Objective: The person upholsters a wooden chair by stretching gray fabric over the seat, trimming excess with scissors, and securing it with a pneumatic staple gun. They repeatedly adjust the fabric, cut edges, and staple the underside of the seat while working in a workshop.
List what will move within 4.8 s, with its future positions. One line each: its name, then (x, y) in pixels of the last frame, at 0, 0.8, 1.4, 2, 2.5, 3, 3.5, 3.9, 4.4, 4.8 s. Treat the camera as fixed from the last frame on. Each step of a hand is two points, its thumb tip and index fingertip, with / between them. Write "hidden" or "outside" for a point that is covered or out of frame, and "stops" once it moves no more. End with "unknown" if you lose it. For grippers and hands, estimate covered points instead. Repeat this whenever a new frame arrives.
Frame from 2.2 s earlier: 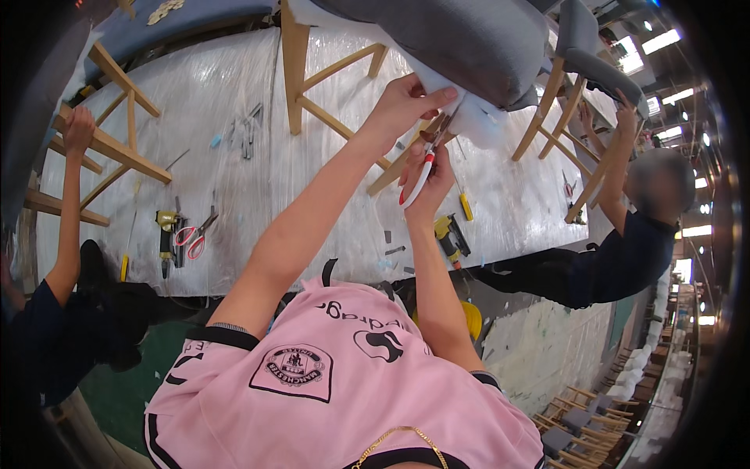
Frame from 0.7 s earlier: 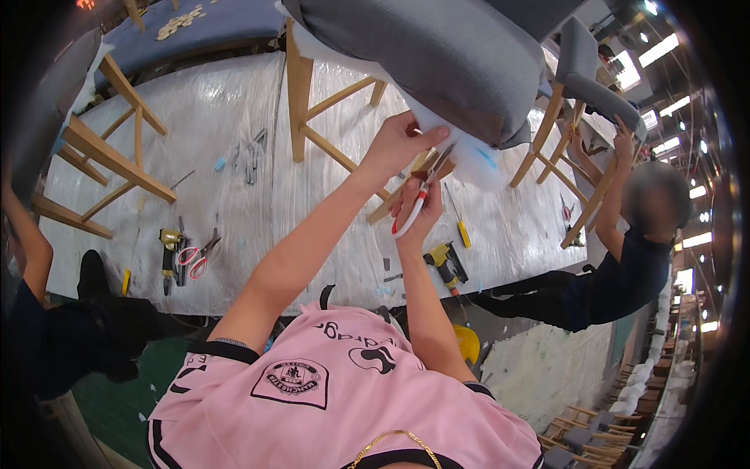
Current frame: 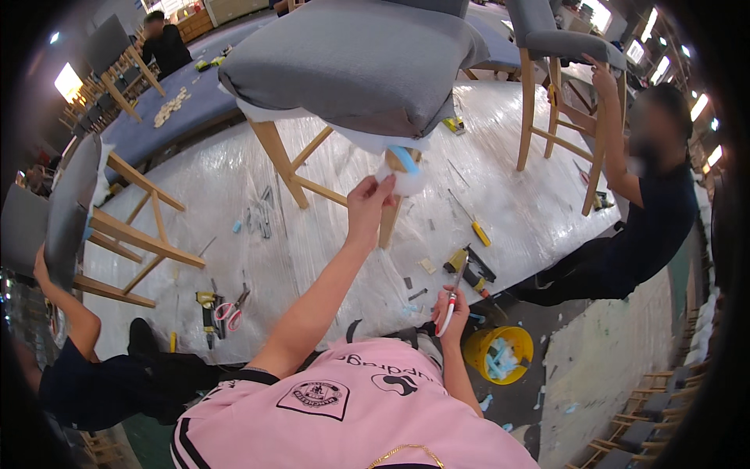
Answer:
wooden chair with gray upholstery: (357, 88) (357, 88) (357, 88) (357, 88) (370, 75) (396, 35) (413, 37) (399, 49) (383, 103) (384, 83)
red and white scissors: (450, 306) (427, 310) (491, 323) (523, 365) (520, 310) (540, 115) (526, 89) (488, 219) (416, 275) (455, 270)
white and blue padding scrap: (402, 170) (385, 173) hidden hidden hidden hidden hidden hidden hidden hidden
left hand: (391, 177)/(391, 190) (361, 155)/(366, 165) (480, 312)/(482, 320) (502, 208)/(509, 192) (404, 62)/(395, 44) (457, 27)/outside (438, 46)/outside (439, 62)/(450, 7) (421, 159)/(433, 101) (410, 140)/(419, 125)
right hand: (439, 293)/(443, 288) (413, 306)/(415, 296) (485, 321)/(492, 311) (533, 367)/(533, 373) (515, 303)/(512, 309) (526, 117)/(522, 109) (518, 99)/(517, 93) (480, 218)/(477, 219) (409, 273)/(408, 270) (449, 268)/(451, 262)

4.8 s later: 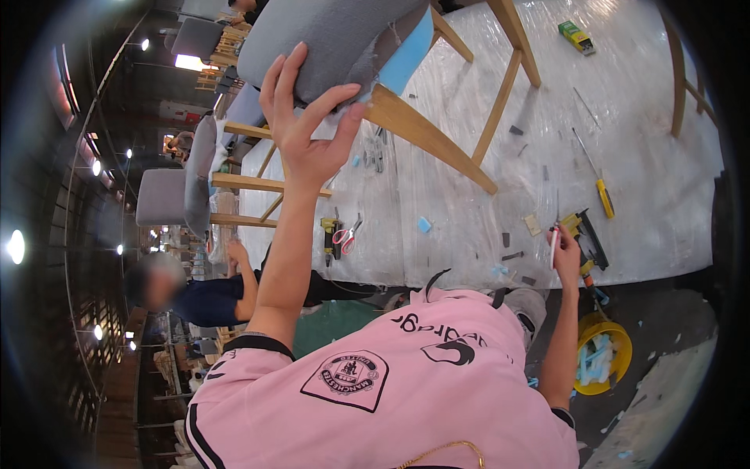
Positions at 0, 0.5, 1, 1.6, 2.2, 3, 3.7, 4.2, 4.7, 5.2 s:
wooden chair with gray upholstery: (346, 47) (346, 47) (346, 47) (346, 47) (346, 47) (346, 47) (346, 47) (367, 6) (356, 35) (346, 55)
red and white scissors: (554, 238) (536, 205) (530, 210) stops
left hand: (361, 106)/(356, 88) (370, 148)/(380, 136) (302, 100)/(363, 120) (360, 123)/(392, 137) (377, 116)/(404, 130) (386, 110)/(409, 128) (304, 114)/(293, 104) (275, 16)/(277, 19) (222, 88)/(225, 80) (223, 150)/(218, 140)
right hand: (549, 234)/(557, 226) (536, 198)/(545, 189) (362, 78)/(397, 105) (407, 109)/(414, 130) (424, 104)/(433, 128) (428, 95)/(433, 133) (404, 109)/(411, 144) (405, 109)/(399, 136) (491, 104)/(476, 137) (493, 124)/(494, 132)

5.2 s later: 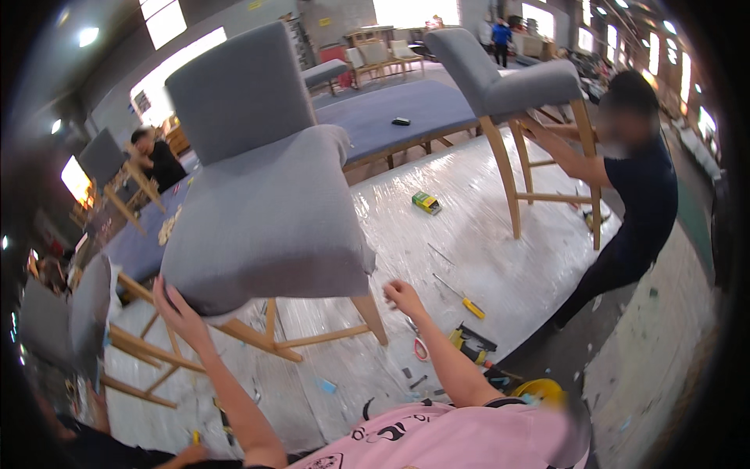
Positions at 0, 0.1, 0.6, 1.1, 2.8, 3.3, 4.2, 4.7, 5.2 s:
wooden chair with gray upholstery: (267, 229) (285, 212) (299, 208) (301, 235) stops
red and white scissors: (420, 344) (420, 344) (421, 338) (420, 347) (409, 300) (410, 298) (415, 311) (426, 339) (426, 335)
left hand: (169, 289)/(160, 277) (219, 280)/(203, 260) (272, 271)/(242, 248) (338, 274)/(313, 257) (382, 263)/(370, 258) (384, 259)/(373, 253) (383, 260)/(370, 255) (368, 284)/(355, 270) (348, 260)/(352, 245)
right hand: (385, 285)/(385, 291) (413, 309)/(416, 306) (424, 351)/(428, 343) (413, 343)/(421, 358) (393, 308)/(388, 298) (395, 310)/(396, 296) (399, 322)/(407, 317) (414, 352)/(419, 343) (383, 317)/(372, 307)

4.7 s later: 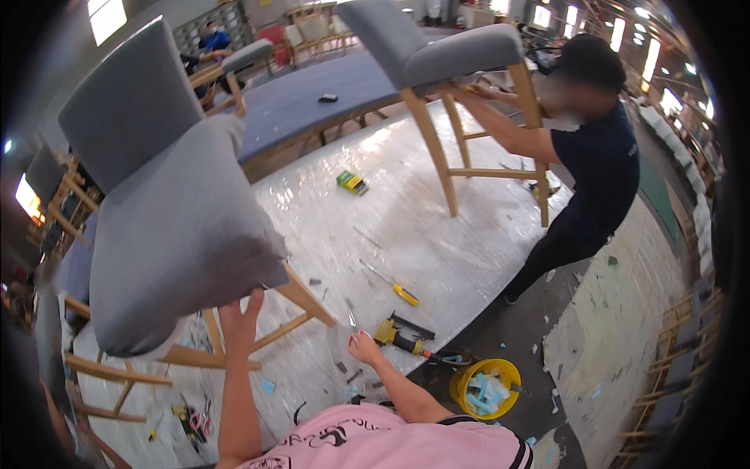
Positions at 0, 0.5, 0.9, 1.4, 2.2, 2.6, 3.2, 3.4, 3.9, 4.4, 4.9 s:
wooden chair with gray upholstery: (187, 234) (187, 234) (187, 234) (158, 195) (154, 169) (157, 178) (155, 179) (152, 175) (150, 176) (140, 192) (143, 183)
left hand: (257, 296)/(245, 280) (193, 295)/(188, 282) (188, 237)/(185, 233) (185, 137)/(182, 129) (199, 150)/(192, 97) (200, 159)/(201, 104) (206, 159)/(201, 102) (203, 127)/(181, 87) (213, 161)/(196, 111) (214, 165)/(201, 121) (214, 157)/(200, 113)
right hand: (345, 344)/(350, 334) (280, 328)/(272, 316) (251, 252)/(241, 236) (218, 184)/(208, 180) (208, 161)/(189, 176) (211, 170)/(203, 165) (208, 167)/(197, 155) (211, 164)/(200, 152) (219, 163)/(205, 154) (253, 253)/(242, 252) (409, 334)/(402, 340)

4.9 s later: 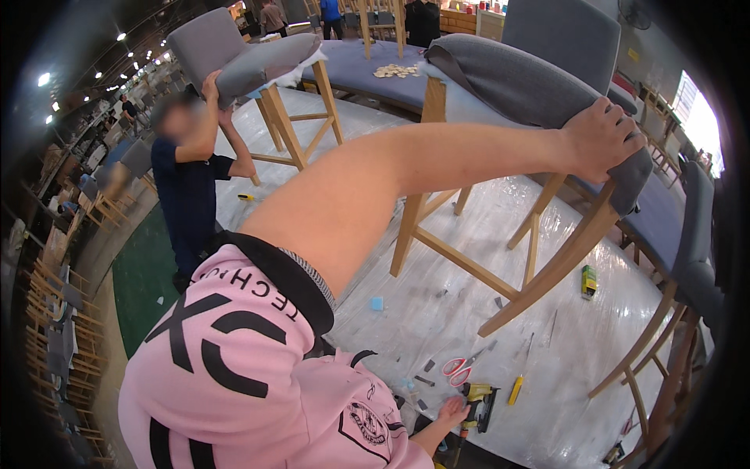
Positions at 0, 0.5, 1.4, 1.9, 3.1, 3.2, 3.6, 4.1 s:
wooden chair with gray upholstery: (533, 100) (548, 109) (548, 113) (552, 121) (580, 184) stops
yellow and black pneumatic staple gun: (476, 406) (496, 405) (578, 248) (583, 233) (473, 398) stops
left hand: (604, 172)/(634, 139) (607, 177)/(642, 145) (593, 169)/(640, 148) (591, 162)/(640, 151) (561, 224)/(619, 220) (556, 238)/(611, 237) (552, 265)/(599, 260) (572, 287)/(610, 263)
right hand: (473, 404)/(463, 398) (502, 408)/(495, 400) (553, 236)/(568, 227) (552, 224)/(565, 219) (462, 385)/(454, 382) (455, 386)/(443, 386) (443, 396)/(439, 398) (499, 399)/(497, 398)

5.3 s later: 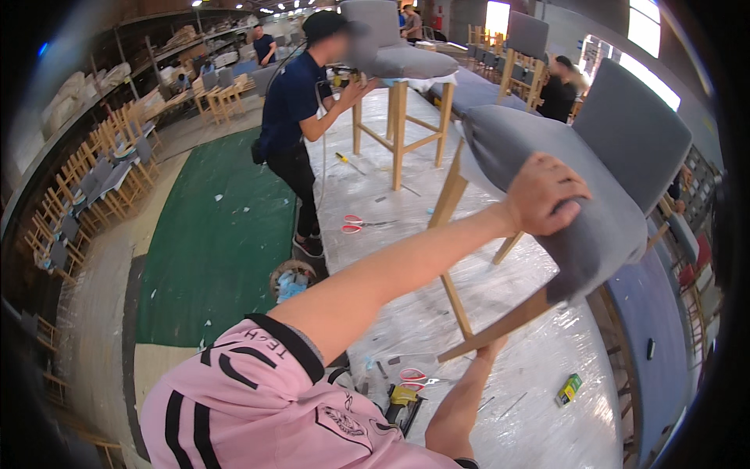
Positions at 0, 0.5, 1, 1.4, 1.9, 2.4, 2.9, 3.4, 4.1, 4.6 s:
wooden chair with gray upholstery: (557, 193) (525, 202) (502, 208) stops
red and white scissors: (418, 380) (418, 380) (415, 377) (419, 387) (445, 381) (400, 381) (444, 369) (459, 317) (458, 309) (456, 309)
left hand: (569, 208)/(581, 197) (455, 156)/(468, 156) (455, 150)/(473, 155) (451, 151)/(468, 156) (416, 249)/(411, 235) (415, 383)/(419, 361) (425, 308)/(409, 253) (457, 265)/(452, 184) (451, 266)/(449, 180) (451, 268)/(450, 182)
right hand: (500, 319)/(495, 316) (433, 342)/(432, 343) (412, 374)/(419, 367) (427, 373)/(422, 381) (457, 383)/(469, 380) (405, 396)/(427, 385) (421, 358)/(445, 340) (434, 310)/(456, 278) (428, 299)/(451, 269) (428, 297)/(447, 276)

